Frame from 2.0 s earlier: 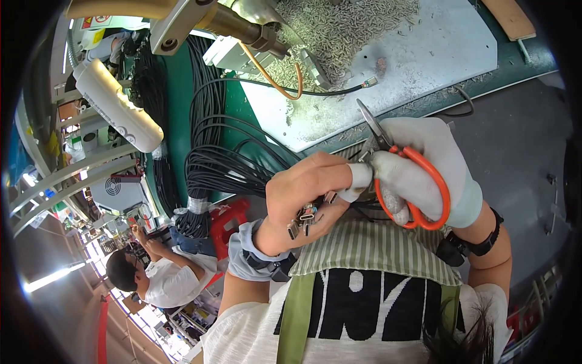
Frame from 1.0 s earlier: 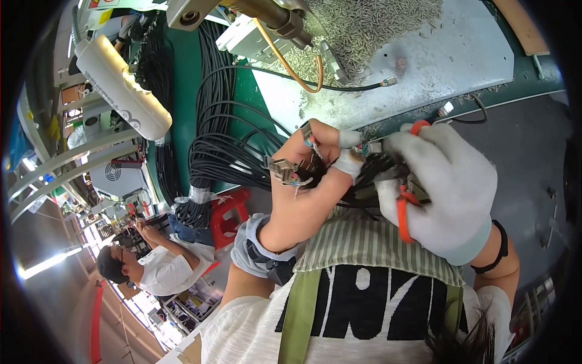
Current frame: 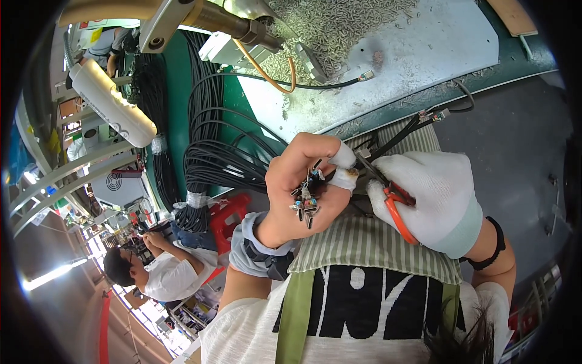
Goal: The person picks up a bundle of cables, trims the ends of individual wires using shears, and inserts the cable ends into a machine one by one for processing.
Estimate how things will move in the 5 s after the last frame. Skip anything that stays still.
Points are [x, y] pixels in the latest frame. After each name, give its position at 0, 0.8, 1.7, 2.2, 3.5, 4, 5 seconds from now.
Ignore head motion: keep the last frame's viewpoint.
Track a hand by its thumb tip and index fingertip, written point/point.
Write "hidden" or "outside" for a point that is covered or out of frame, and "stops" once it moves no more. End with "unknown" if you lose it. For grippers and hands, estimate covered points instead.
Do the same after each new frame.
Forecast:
red-handled shears: [389, 193] [388, 182] [380, 92] [346, 55] [394, 69] [394, 126] [384, 164]
bundle of black cables: [244, 167] [245, 170] [286, 169] [287, 166] [290, 165] [237, 169] [236, 167]
left hand: [347, 173]/[337, 156] [350, 158]/[340, 143] [295, 88]/[290, 88] [300, 84]/[294, 90] [285, 92]/[292, 99] [357, 176]/[357, 165] [339, 140]/[326, 128]
right hand: [381, 184]/[394, 177] [374, 174]/[387, 173] [357, 84]/[381, 86] [318, 68]/[342, 76] [374, 71]/[383, 78] [367, 139]/[366, 131] [384, 154]/[392, 145]

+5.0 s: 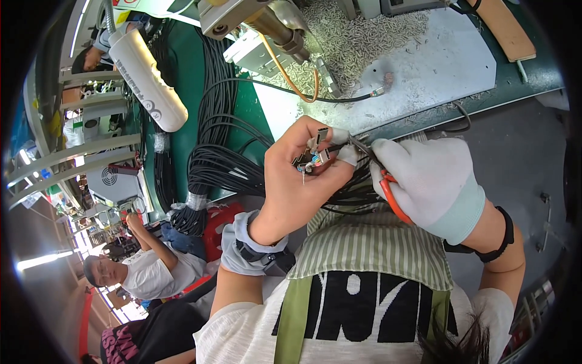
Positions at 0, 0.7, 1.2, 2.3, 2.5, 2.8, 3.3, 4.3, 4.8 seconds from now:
red-handled shears: [386, 178] [384, 185] [384, 175] [356, 82] [354, 80] [372, 89] [384, 142] [379, 170] [385, 169]
bundle of black cables: [244, 171] [243, 175] [239, 172] [302, 182] [301, 180] [298, 176] [237, 171] [239, 175] [228, 172]
left hand: [345, 153]/[334, 141] [347, 174]/[342, 158] [331, 146]/[323, 133] [307, 103]/[306, 102] [312, 101]/[310, 105] [302, 97]/[308, 103] [330, 158]/[332, 150] [329, 211]/[347, 200] [317, 170]/[313, 148]
right hand: [386, 169]/[394, 161] [368, 185]/[375, 176] [368, 164]/[377, 162] [350, 110]/[344, 98] [335, 99]/[340, 102] [379, 96]/[385, 96] [363, 147]/[364, 139] [359, 185]/[369, 206] [362, 164]/[369, 145]

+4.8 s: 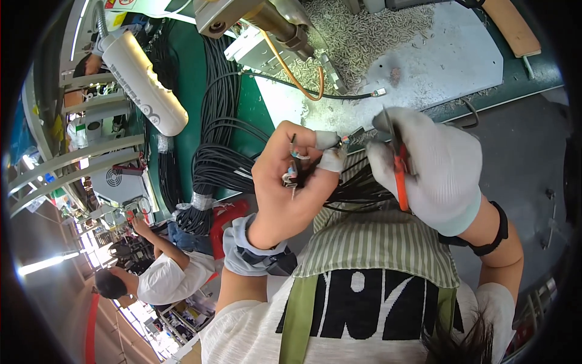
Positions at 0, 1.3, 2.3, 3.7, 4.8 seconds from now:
red-handled shears: [400, 162] [402, 145] [389, 159] [359, 60] [449, 94]
bundle of black cables: [236, 169] [244, 167] [246, 170] [319, 183] [236, 167]
left hand: [330, 165]/[325, 142] [344, 145]/[326, 125] [342, 139]/[338, 125] [323, 98]/[312, 89] [297, 136]/[309, 137]
right hand: [376, 158]/[384, 138] [375, 137]/[384, 121] [366, 161]/[376, 160] [339, 80]/[351, 86] [432, 93]/[440, 84]

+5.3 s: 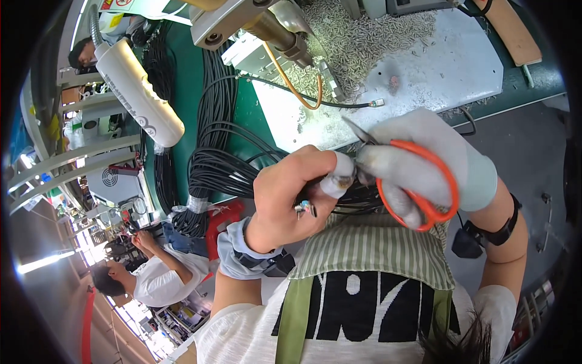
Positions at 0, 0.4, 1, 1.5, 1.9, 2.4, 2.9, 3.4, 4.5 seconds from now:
red-handled shears: [400, 148] [386, 158] [419, 182] [385, 199] [379, 197] [376, 187] [402, 125] [353, 65] [429, 102]
bundle of black cables: [236, 175] [234, 170] [226, 186] [231, 182] [234, 184] [235, 183] [302, 182] [300, 167] [285, 173]
left hand: [336, 179]/[331, 159] [336, 157]/[337, 146] [377, 175]/[372, 146] [343, 175]/[334, 159] [344, 178]/[333, 155] [338, 164]/[329, 151] [302, 117]/[301, 105] [314, 93]/[309, 93] [253, 93]/[269, 95]
right hand: [374, 172]/[380, 184] [368, 153]/[374, 127] [393, 163]/[388, 158] [369, 186]/[377, 177] [368, 179]/[375, 172] [366, 176]/[365, 160] [381, 122]/[390, 120] [334, 75]/[353, 87] [410, 97]/[413, 102]

